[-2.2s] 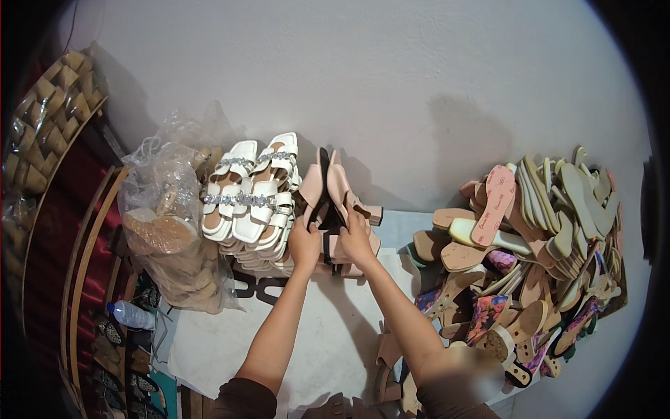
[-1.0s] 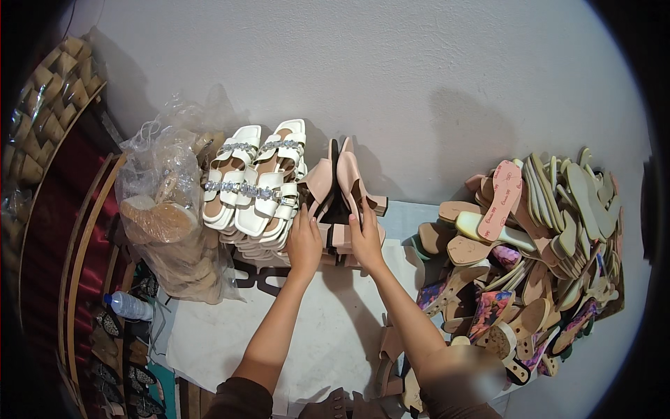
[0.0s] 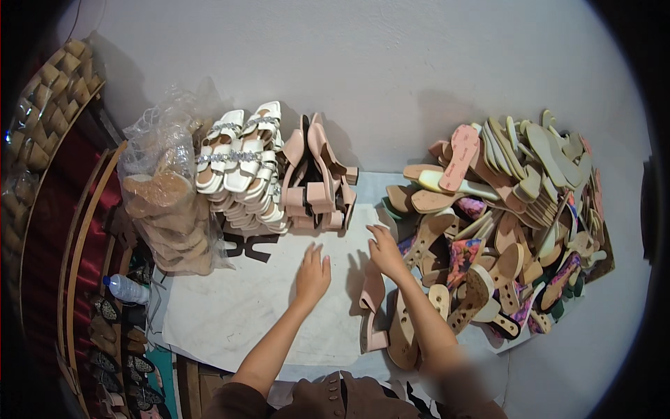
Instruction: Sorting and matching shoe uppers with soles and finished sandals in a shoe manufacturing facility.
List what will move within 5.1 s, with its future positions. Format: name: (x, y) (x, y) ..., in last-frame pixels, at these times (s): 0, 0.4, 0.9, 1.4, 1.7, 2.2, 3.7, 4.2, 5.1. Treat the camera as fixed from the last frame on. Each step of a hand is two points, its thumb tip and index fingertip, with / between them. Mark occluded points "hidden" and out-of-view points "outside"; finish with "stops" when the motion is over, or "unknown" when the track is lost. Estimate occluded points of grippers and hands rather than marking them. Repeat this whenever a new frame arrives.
pink block-heel sandal: (374, 306) (373, 300) (341, 281) (343, 275) (343, 274) (347, 272) (336, 267) stops
purple floral wedge sole with holes: (424, 239) (424, 239) (424, 239) (424, 239) (424, 239) (424, 239) (423, 234) (415, 256) (426, 249)
left hand: (329, 260)/(320, 245) (370, 318)/(367, 303) (343, 296)/(342, 282) (336, 290)/(339, 276) (336, 281)/(335, 266) (340, 280)/(340, 257) (364, 274)/(373, 255) (401, 237)/(401, 228) (418, 226)/(416, 221)
right hand: (371, 242)/(370, 226) (366, 298)/(384, 275) (342, 289)/(350, 260) (346, 286)/(353, 264) (333, 296)/(355, 270) (338, 301)/(363, 270) (399, 254)/(396, 244) (430, 251)/(434, 239) (423, 222)/(417, 201)

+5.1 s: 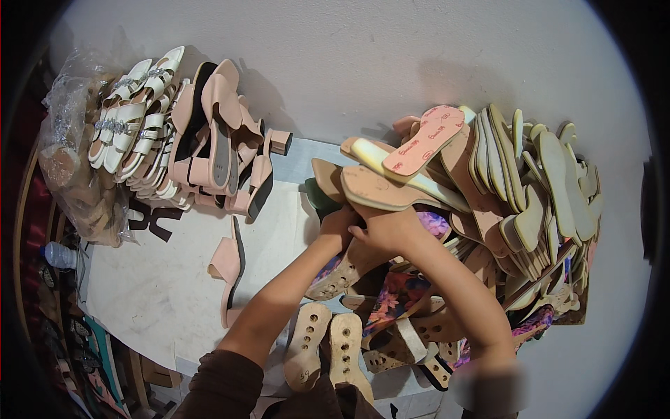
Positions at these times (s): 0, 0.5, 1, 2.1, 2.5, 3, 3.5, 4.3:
pink block-heel sandal: (229, 268) (229, 268) (229, 268) (229, 268) (229, 268) (229, 268) (229, 268) (243, 261)
pink block-heel sandal: hidden hidden hidden (259, 248) (216, 290) (204, 305) (172, 305) (190, 273)
tan wedge sole: (331, 181) (311, 185) (312, 191) (274, 219) (247, 231) (270, 243) (320, 256) (305, 272)
purple floral wedge sole with holes: (350, 268) (337, 263) (337, 263) (330, 275) (347, 268) stops
insole with pink printed side: (424, 140) (435, 135) (385, 153) stops
stack of beige soles: (476, 173) (475, 172) (467, 171) (460, 177) stops
left hand: (358, 223)/(358, 213) (341, 202)/(344, 199) (332, 225)/(331, 220) (230, 236)/(244, 228) (188, 260)/(199, 257) (179, 278)/(189, 276) (155, 275)/(162, 273) (198, 294)/(188, 266)
right hand: (356, 227)/(353, 196) (372, 233)/(368, 187) (372, 240)/(370, 224) (356, 276)/(373, 251) (241, 298)/(245, 247) (257, 282)/(273, 256) (324, 312)/(340, 290) (236, 291)/(251, 267)

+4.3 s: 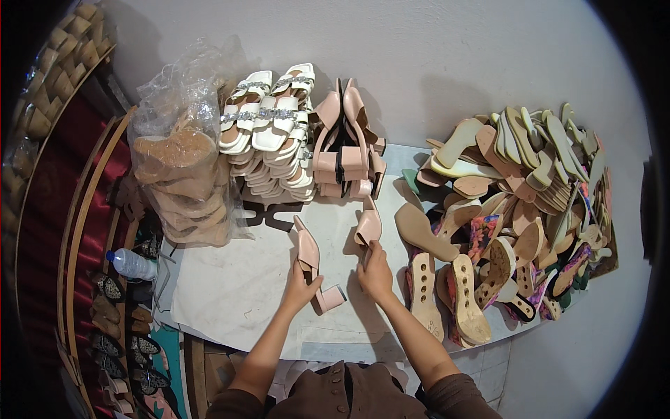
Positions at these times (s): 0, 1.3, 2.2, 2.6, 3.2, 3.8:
pink block-heel sandal: (370, 235) (354, 258) (389, 240) (389, 240) (388, 239) (397, 225)
pink block-heel sandal: (309, 260) (329, 258) (365, 242) (360, 242) (361, 241) (374, 223)
green sole: (411, 181) (411, 181) (424, 190) (429, 193) (432, 200) (432, 200)
left hand: (319, 278)/(305, 255) (327, 280)/(321, 273) (361, 272)/(355, 261) (355, 272)/(350, 262) (358, 271)/(350, 262) (365, 261)/(359, 246)
right hand: (359, 266)/(374, 240) (354, 279)/(359, 267) (406, 184)/(407, 172) (414, 208)/(414, 207) (383, 266)/(393, 240) (396, 245)/(406, 226)

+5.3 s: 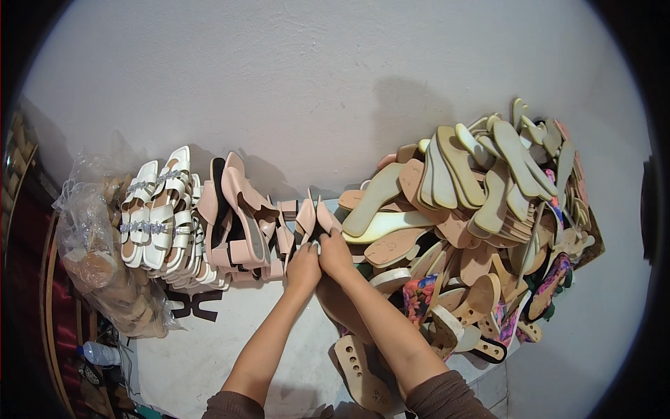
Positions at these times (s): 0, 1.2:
pink block-heel sandal: (328, 222) (338, 233)
pink block-heel sandal: (306, 222) (319, 235)
left hand: (312, 258)/(312, 247) (397, 205)/(401, 208)
right hand: (320, 247)/(323, 240) (412, 199)/(410, 180)

